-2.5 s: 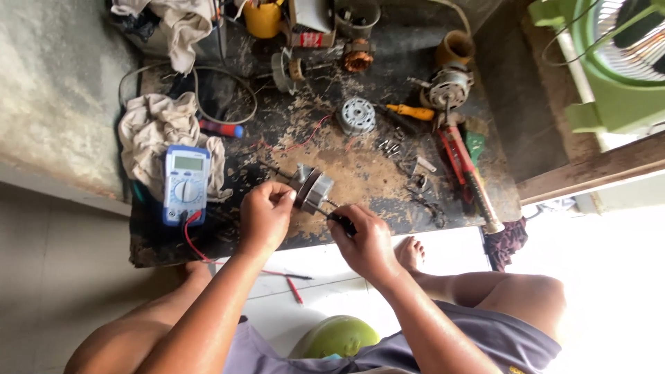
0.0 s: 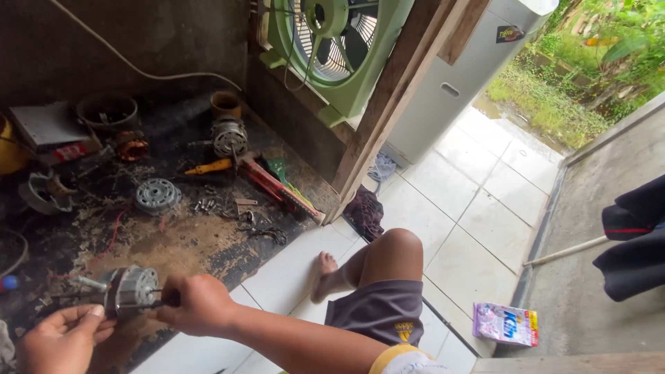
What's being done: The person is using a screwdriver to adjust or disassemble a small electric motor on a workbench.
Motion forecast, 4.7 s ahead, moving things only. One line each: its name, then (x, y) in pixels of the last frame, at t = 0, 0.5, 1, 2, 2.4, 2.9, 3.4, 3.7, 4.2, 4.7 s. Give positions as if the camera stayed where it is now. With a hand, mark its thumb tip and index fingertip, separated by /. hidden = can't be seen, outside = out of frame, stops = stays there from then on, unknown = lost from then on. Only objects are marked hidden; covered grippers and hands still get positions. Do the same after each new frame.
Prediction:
small silver electric motor with shaft: (130, 291) (124, 294) (119, 297) (114, 296) (122, 295) (125, 295) (125, 298) (119, 305) (124, 304) (126, 297)
black-handled screwdriver: (166, 298) (162, 294) (157, 303) (156, 303) (158, 301) (159, 304) (153, 311) stops

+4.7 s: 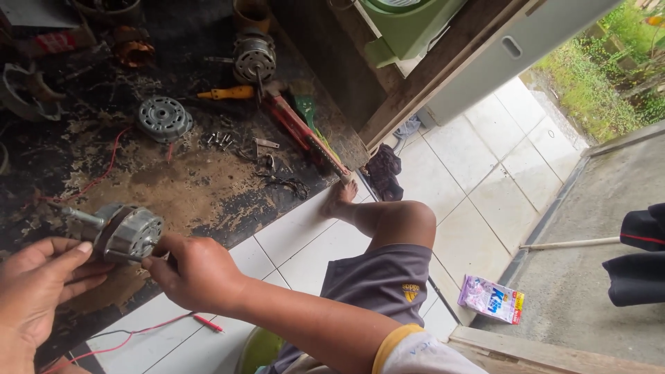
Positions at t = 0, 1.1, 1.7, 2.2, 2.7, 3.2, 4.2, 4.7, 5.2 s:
small silver electric motor with shaft: (127, 233) (126, 234) (123, 233) (137, 233) (134, 240) (123, 237) (121, 246) (118, 250) (122, 243)
black-handled screwdriver: (161, 260) (150, 261) (155, 261) (179, 259) (183, 227) (169, 231) (164, 223) (164, 248) (211, 255)
left hand: (90, 246)/(87, 250) (89, 248)/(79, 251) (85, 249)/(78, 253) (101, 247)/(103, 253) (106, 245)/(91, 234) (94, 232)/(85, 216) (97, 226)/(96, 219) (87, 217)/(98, 222) (102, 224)/(100, 214)
right hand: (152, 268)/(161, 259) (149, 269)/(162, 263) (144, 271)/(154, 266) (172, 267)/(178, 256) (180, 245)/(179, 235) (170, 240)/(183, 234) (175, 232)/(173, 222) (167, 263)/(167, 254) (222, 266)/(220, 264)

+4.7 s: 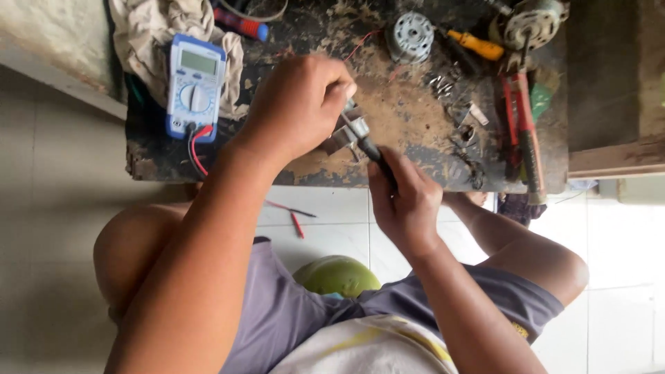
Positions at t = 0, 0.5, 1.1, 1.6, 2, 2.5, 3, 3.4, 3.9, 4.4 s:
small silver electric motor with shaft: (346, 130) (345, 125) (362, 124) (366, 128) (369, 134) (363, 142) (365, 140) (366, 137) (365, 135) (363, 132)
black-handled screwdriver: (371, 151) (389, 181) (391, 169) (396, 172) (402, 176) (402, 140) (402, 140) (401, 143) (415, 164) (393, 173)
left hand: (346, 86)/(348, 96) (343, 99)/(347, 90) (354, 93)/(362, 92) (356, 100)/(363, 93) (361, 111)/(365, 103) (355, 117)/(354, 116) stops
right hand: (368, 166)/(368, 158) (393, 197)/(389, 193) (393, 186)/(393, 184) (392, 184)/(392, 182) (395, 181)/(406, 177) (380, 139)/(377, 152) (380, 141)/(377, 151) (375, 147)/(376, 147) (403, 169)/(395, 165) (383, 167)/(379, 180)

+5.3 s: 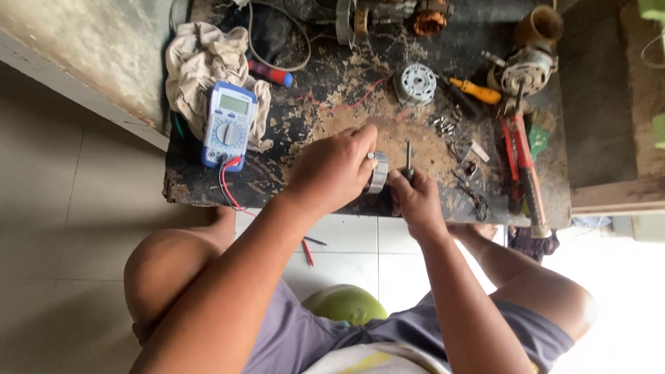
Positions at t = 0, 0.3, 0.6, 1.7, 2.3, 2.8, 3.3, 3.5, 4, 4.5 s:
small silver electric motor with shaft: (377, 171) (382, 169) (383, 171) (376, 163) (365, 168) (362, 168) (369, 167) (369, 169) (367, 168) (361, 165)
black-handled screwdriver: (408, 171) (410, 172) (404, 172) (414, 160) (406, 159) (407, 156) (403, 183) (410, 183) (430, 179) (404, 193)
left hand: (368, 160)/(371, 151) (372, 160)/(367, 154) (369, 160)/(363, 153) (365, 166)/(369, 158) (336, 171)/(332, 166) (332, 171)/(325, 181) (335, 177)/(332, 169) (331, 178)/(329, 170) stops
right hand: (393, 168)/(391, 177) (389, 173)/(391, 174) (387, 170)/(385, 177) (399, 173)/(407, 153) (388, 164)/(387, 166) (396, 157)/(398, 165) (403, 187)/(405, 170) (405, 191)/(411, 169) (415, 188)/(420, 171) (400, 199)/(398, 196)

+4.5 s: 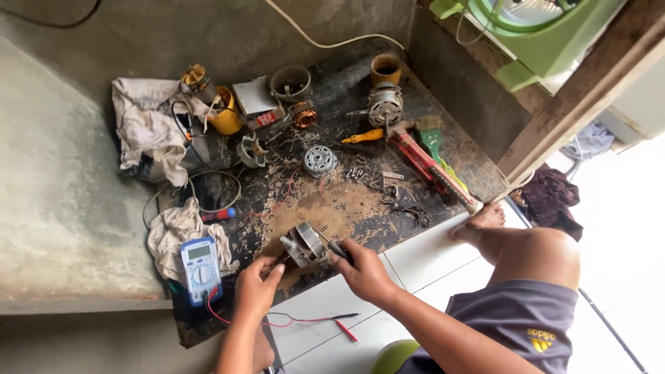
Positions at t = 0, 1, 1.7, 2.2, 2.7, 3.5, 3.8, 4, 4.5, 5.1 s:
black-handled screwdriver: (337, 248) (344, 251) (344, 240) (341, 239) (338, 251) (335, 259) (324, 260) (319, 271) (332, 266) (307, 286)
left hand: (279, 267)/(279, 264) (269, 267)/(273, 272) (268, 266)/(271, 272) (273, 271)/(274, 276) (269, 268)/(275, 277) (270, 273)/(276, 284) stops
right hand: (335, 255)/(336, 253) (345, 259)/(346, 259) (342, 255)/(338, 252) (348, 254)/(345, 250) (342, 258)/(341, 257) (338, 276)/(341, 275) (334, 277)/(342, 281) (332, 285)/(342, 287) (337, 280)/(345, 284) (314, 296)/(326, 299)

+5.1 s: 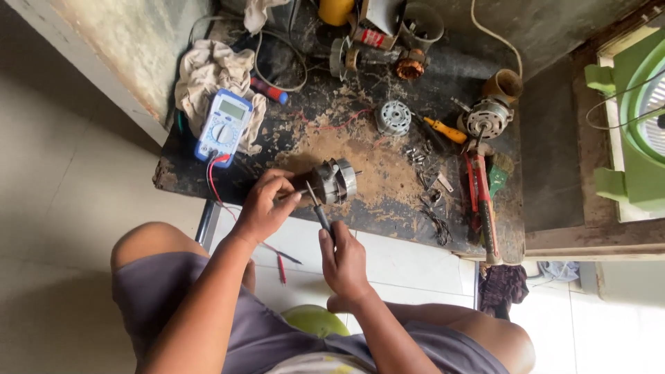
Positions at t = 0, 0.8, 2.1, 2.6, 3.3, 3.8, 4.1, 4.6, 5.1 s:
black-handled screwdriver: (321, 215) (326, 211) (373, 198) (365, 193) (365, 200) (365, 196) (362, 198) (368, 199) (361, 197)
right hand: (323, 229)/(328, 238) (327, 228)/(329, 238) (371, 212)/(369, 223) stops

